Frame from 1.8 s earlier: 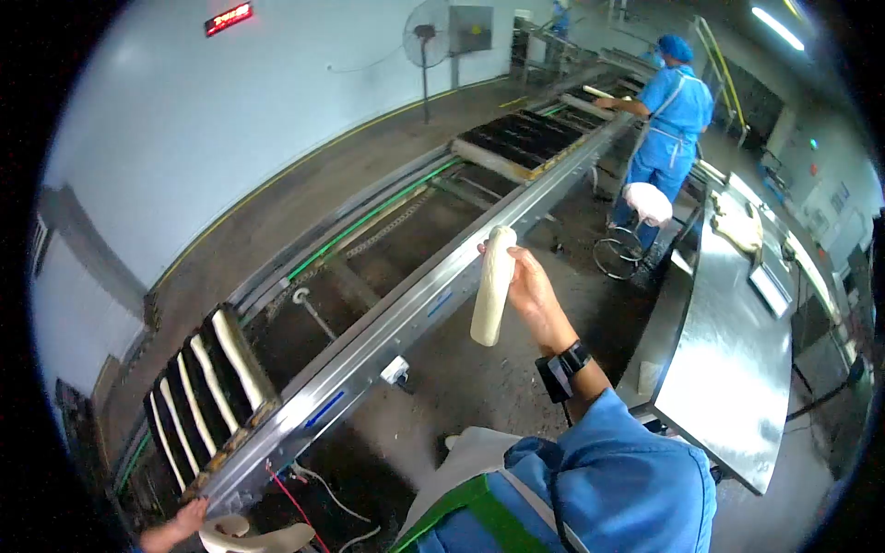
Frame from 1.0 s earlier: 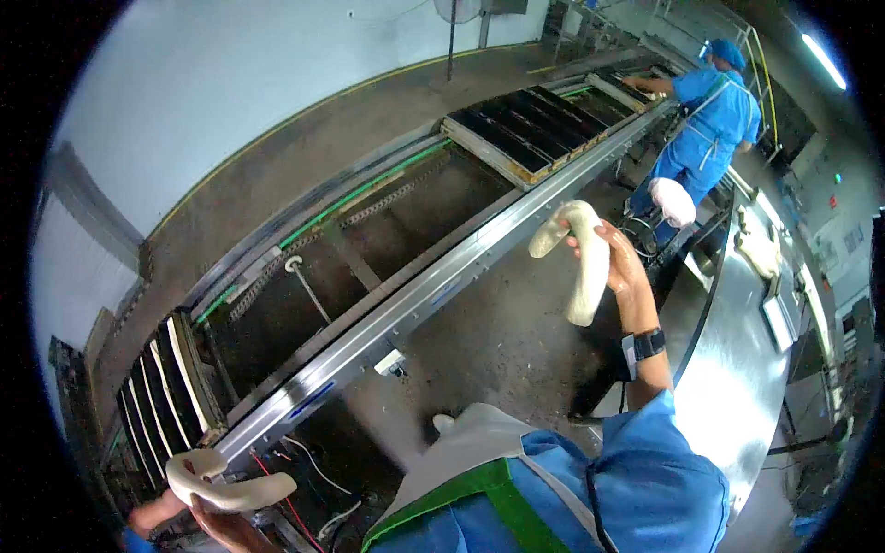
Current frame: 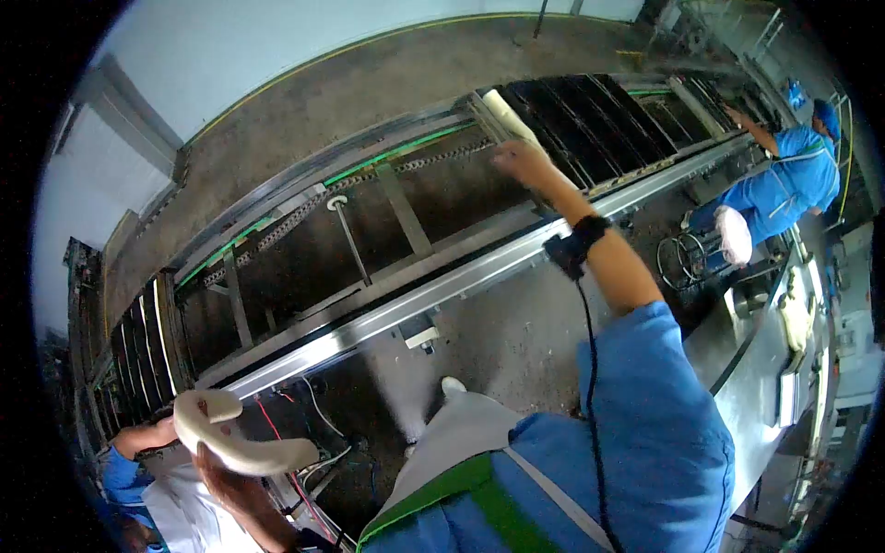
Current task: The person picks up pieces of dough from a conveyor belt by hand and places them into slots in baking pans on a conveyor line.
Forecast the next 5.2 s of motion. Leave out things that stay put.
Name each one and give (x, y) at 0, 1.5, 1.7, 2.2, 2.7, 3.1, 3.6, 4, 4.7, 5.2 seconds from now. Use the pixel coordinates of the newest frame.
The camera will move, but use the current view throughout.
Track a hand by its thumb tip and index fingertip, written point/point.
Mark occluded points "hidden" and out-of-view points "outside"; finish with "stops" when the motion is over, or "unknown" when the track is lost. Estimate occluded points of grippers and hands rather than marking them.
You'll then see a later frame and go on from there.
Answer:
long pale dough roll: (512, 124) (190, 382) stops
long pale dough roll: (221, 442) (430, 173) (412, 181) (282, 343) (282, 343) (282, 343) (282, 343) (279, 257) (232, 255) (232, 255)
long pale dough roll: hidden hidden hidden outside outside outside (224, 273) (194, 345) stops
black five-slot baking pan: (578, 133) (578, 133) (578, 133) (415, 229) (365, 282) (316, 281) (336, 235) (314, 246) (268, 281) (265, 240)
left hand: (198, 457)/(196, 435) (286, 405)/(299, 396) (290, 418)/(301, 407) (314, 533)/(302, 531) outside outside (215, 284)/(218, 263) (292, 321)/(275, 307) (353, 529)/(343, 531) outside
right hand: (503, 163)/(510, 154) (473, 213)/(471, 190) (456, 217)/(445, 191) (418, 268)/(432, 246) (362, 293)/(355, 270) (354, 303)/(343, 282) (463, 228)/(462, 201) (464, 234)/(464, 214) (380, 279)/(384, 268) (365, 276)/(361, 253)

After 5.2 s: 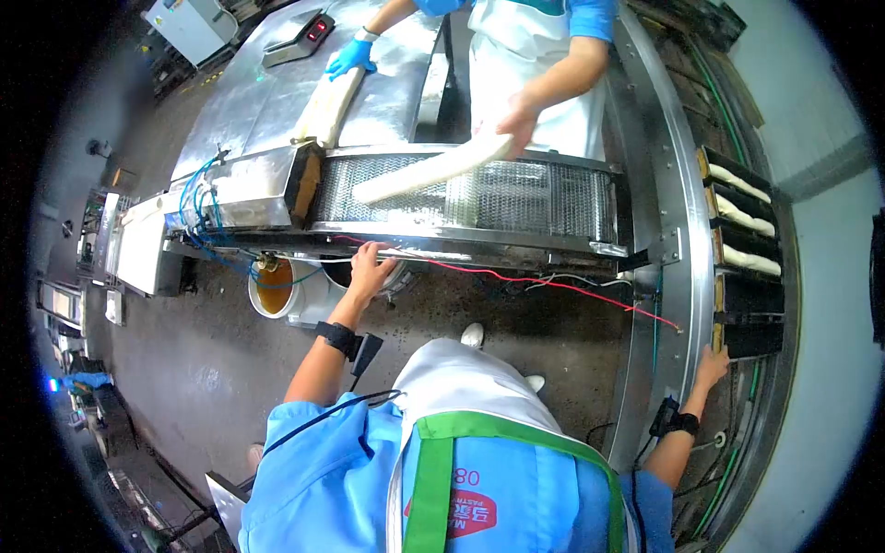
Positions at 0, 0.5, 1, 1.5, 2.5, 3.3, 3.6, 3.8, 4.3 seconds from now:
long pale dough roll: hidden (344, 190) (344, 190) (370, 185) (515, 125) (720, 451) (707, 514) (696, 537) outside
black five-slot baking pan: (747, 260) (752, 194) (752, 194) (752, 194) (752, 194) (752, 194) (752, 194) (752, 194) hidden
left hand: (394, 262)/(388, 247) (383, 250)/(379, 238) (359, 228)/(336, 206) (386, 182)/(383, 169) (533, 141)/(529, 120) (715, 383)/(713, 369) (722, 455)/(715, 455) (718, 478)/(712, 481) (586, 429)/(595, 409)
right hand: (707, 345)/(722, 346) (693, 346)/(715, 341) (666, 365)/(676, 356) (649, 334)/(656, 323) (515, 237)/(551, 200) (688, 484)/(706, 475) (676, 537)/(691, 526) outside/(685, 539) outside

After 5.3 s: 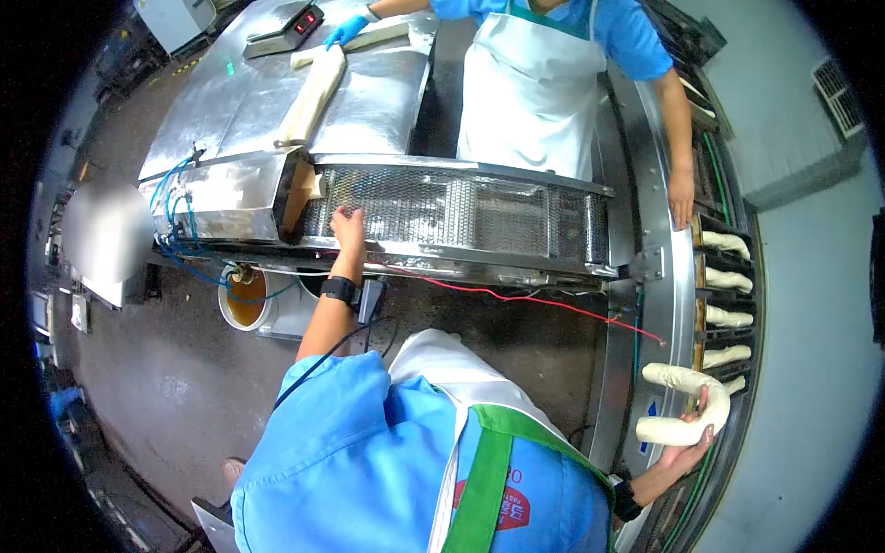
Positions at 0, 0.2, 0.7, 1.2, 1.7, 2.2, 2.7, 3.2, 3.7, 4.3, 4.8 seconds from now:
long pale dough roll: (716, 401) (719, 409) (687, 423) (662, 434) (674, 437) (663, 525) outside outside (738, 448) stops
long pale dough roll: (315, 185) (323, 186) (362, 205) (434, 240) (561, 305) (703, 381) (728, 472) (731, 477) (738, 514) outside (701, 540)
left hand: (358, 209)/(342, 206) (340, 188)/(325, 208) (429, 131)/(402, 118) (644, 92)/(623, 58) (643, 291)/(637, 241) (699, 408)/(706, 378) (723, 494)/(731, 469) (728, 507)/(736, 480) (746, 526)/(744, 518) outside/(690, 549) (691, 507)/(686, 504)
right hand: (712, 423)/(716, 395) (720, 422)/(722, 396) (708, 435)/(713, 419) (698, 453)/(706, 438) (705, 461)/(713, 444) (688, 542)/(695, 529) outside outside outside outside (662, 539)/(665, 540)

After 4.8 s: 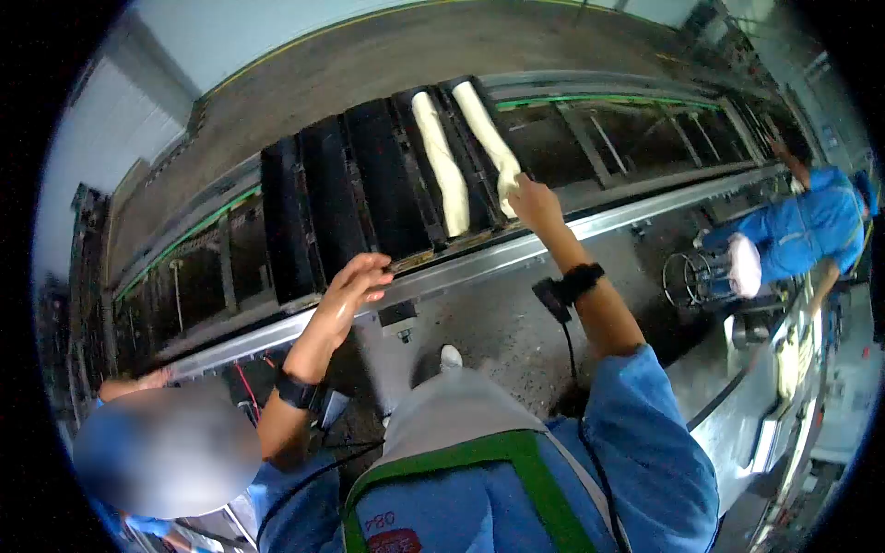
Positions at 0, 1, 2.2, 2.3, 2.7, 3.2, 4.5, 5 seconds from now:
long pale dough roll: (441, 163) (441, 163) (441, 163) (441, 163) (441, 163) (441, 163) (262, 176) (219, 208)
long pale dough roll: (491, 142) (298, 174) stops
long pale dough roll: hidden outside outside outside (89, 294) (214, 189) (197, 206) (197, 206)
black five-slot baking pan: (390, 182) (326, 202) (200, 237) (203, 224) (219, 204) (202, 212) stops
left hand: (380, 268)/(388, 262) (321, 539)/(316, 532) outside outside (56, 358)/(58, 335) (205, 298)/(196, 282) (234, 254)/(228, 232) (375, 534)/(362, 524)
right hand: (512, 198)/(518, 181) (475, 181)/(484, 166) (374, 317)/(355, 287) (376, 313)/(358, 286) (381, 300)/(357, 272) (375, 294)/(349, 267) (426, 288)/(396, 248) (509, 342)/(496, 324)

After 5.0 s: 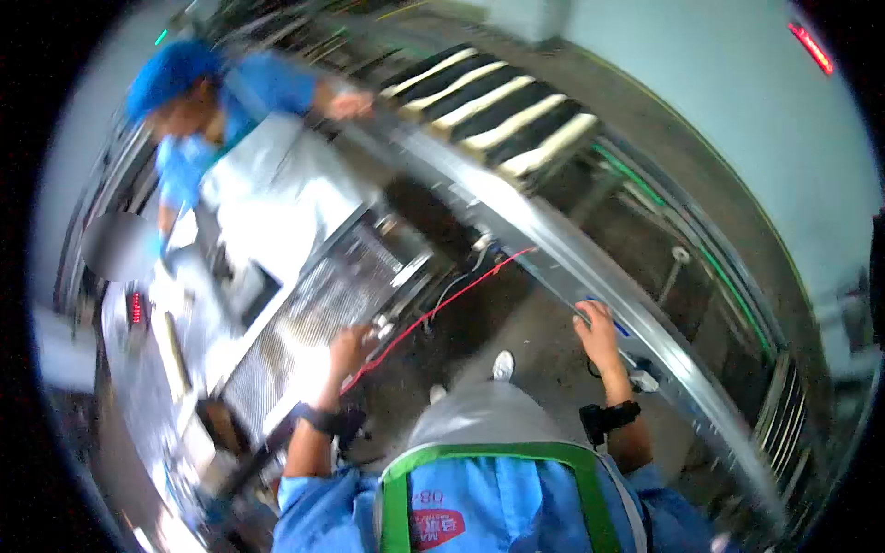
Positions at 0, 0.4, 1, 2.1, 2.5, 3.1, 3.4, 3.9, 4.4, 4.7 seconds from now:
long pale dough roll: hidden (222, 407) (245, 386) (295, 380) (219, 393) (263, 379) (349, 359) (408, 347) (653, 411) (701, 446)
long pale dough roll: hidden hidden hidden hidden hidden (224, 431) (241, 416) (274, 396) (277, 391) (300, 380)
left hand: (378, 340)/(378, 328) (312, 395)/(302, 385) (253, 384)/(237, 374) (300, 385)/(285, 369) (258, 375)/(241, 352) (258, 357)/(266, 345) (266, 392)/(255, 384) (270, 417)/(260, 402) (269, 401)/(267, 387) (279, 374)/(285, 356)
right hand: (578, 321)/(581, 307) (500, 332)/(498, 318) (498, 357)/(500, 338) (477, 381)/(478, 367) (359, 398)/(348, 370) (340, 368)/(337, 345) (381, 360)/(386, 348) (408, 339)/(409, 319) (650, 421)/(654, 382) (704, 460)/(708, 433)

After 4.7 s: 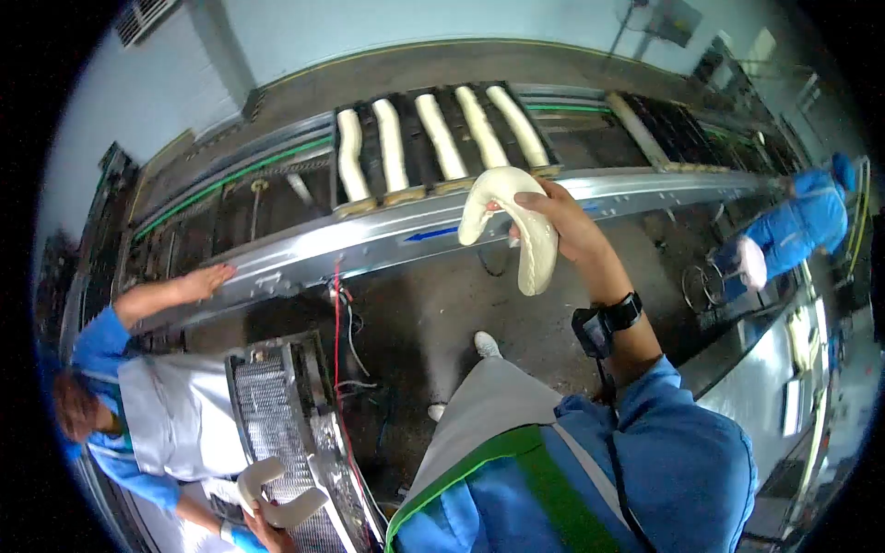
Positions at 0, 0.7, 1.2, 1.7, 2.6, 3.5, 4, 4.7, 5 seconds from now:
long pale dough roll: (517, 198) (704, 65) (632, 120) (578, 142) stops
long pale dough roll: (270, 500) (306, 253) (426, 123) (666, 66) (634, 108) (583, 136) stops
long pale dough roll: hidden hidden hidden hidden hidden outside outside (417, 546) (470, 548)
black five-slot baking pan: (668, 133) (668, 133) (668, 133) (668, 133) (668, 133) (573, 144) (602, 125) (568, 92) (570, 77)
left hand: (265, 517)/(256, 501) (266, 265)/(278, 256) (409, 115)/(411, 122) (589, 63)/(585, 67) (551, 169)/(545, 172) (419, 476)/(400, 481) outside outside outside
right hand: (522, 196)/(509, 186) (677, 93)/(672, 92) (634, 173)/(636, 163) (609, 139)/(594, 119) (598, 178)/(604, 171) (556, 170)/(562, 158) (611, 167)/(615, 140) (631, 167)/(636, 156) (624, 164)/(624, 156)

